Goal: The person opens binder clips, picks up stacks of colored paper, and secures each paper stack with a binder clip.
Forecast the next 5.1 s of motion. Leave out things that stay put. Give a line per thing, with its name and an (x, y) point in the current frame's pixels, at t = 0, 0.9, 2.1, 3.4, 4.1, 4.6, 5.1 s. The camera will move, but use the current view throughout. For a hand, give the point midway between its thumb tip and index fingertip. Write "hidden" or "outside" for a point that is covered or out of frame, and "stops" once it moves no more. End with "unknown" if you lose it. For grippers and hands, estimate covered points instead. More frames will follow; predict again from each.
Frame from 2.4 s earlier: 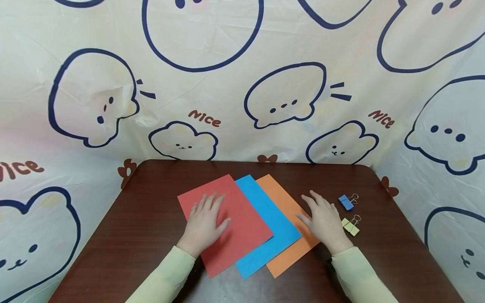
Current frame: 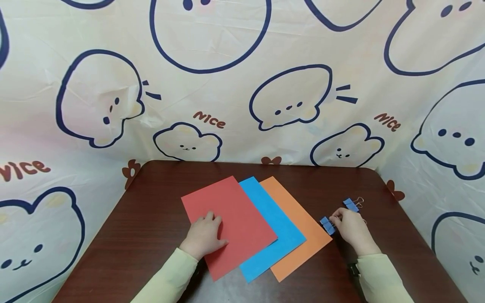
blue binder clip: (328, 225) (324, 216) (323, 218) (320, 216) (318, 214) (314, 212) (311, 212)
right hand: (327, 219) (323, 214) (317, 218) (317, 215) (315, 213) (313, 211) (310, 211)

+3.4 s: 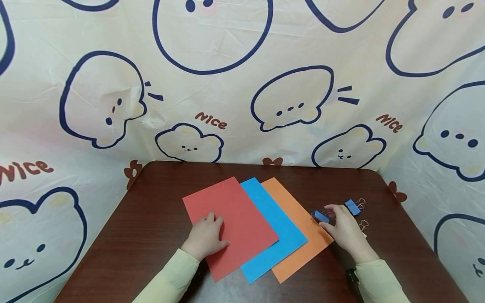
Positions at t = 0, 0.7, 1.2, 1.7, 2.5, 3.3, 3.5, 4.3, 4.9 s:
blue binder clip: (321, 217) (319, 214) (316, 213) (312, 213) (308, 215) (307, 214) (307, 214) (307, 222) (307, 219)
right hand: (318, 216) (317, 214) (315, 212) (311, 212) (311, 212) (310, 212) (309, 213) (307, 218) (306, 219)

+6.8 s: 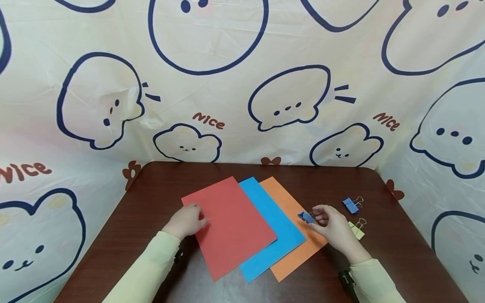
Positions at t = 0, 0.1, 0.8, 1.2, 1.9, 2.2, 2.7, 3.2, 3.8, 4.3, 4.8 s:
left hand: (200, 220) (195, 219) (188, 213) (185, 206) stops

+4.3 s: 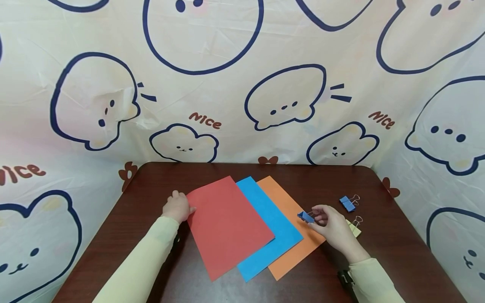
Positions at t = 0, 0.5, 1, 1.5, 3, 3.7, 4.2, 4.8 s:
left hand: (184, 206) (184, 206) (184, 204) (184, 203) (185, 202) (188, 199) stops

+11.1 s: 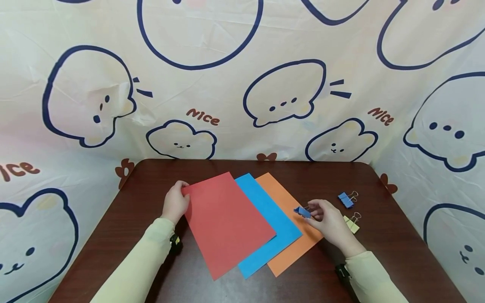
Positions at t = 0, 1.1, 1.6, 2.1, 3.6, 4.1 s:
red paper stack: (228, 221) (230, 225) (237, 232) (240, 235) (251, 241) (255, 244)
blue binder clip: (303, 212) (300, 210) (295, 205) (284, 200) (261, 193) (258, 191)
left hand: (183, 189) (189, 188) (199, 191) (210, 190) (225, 193) (228, 196)
right hand: (302, 211) (300, 209) (294, 205) (282, 199) (258, 191) (256, 190)

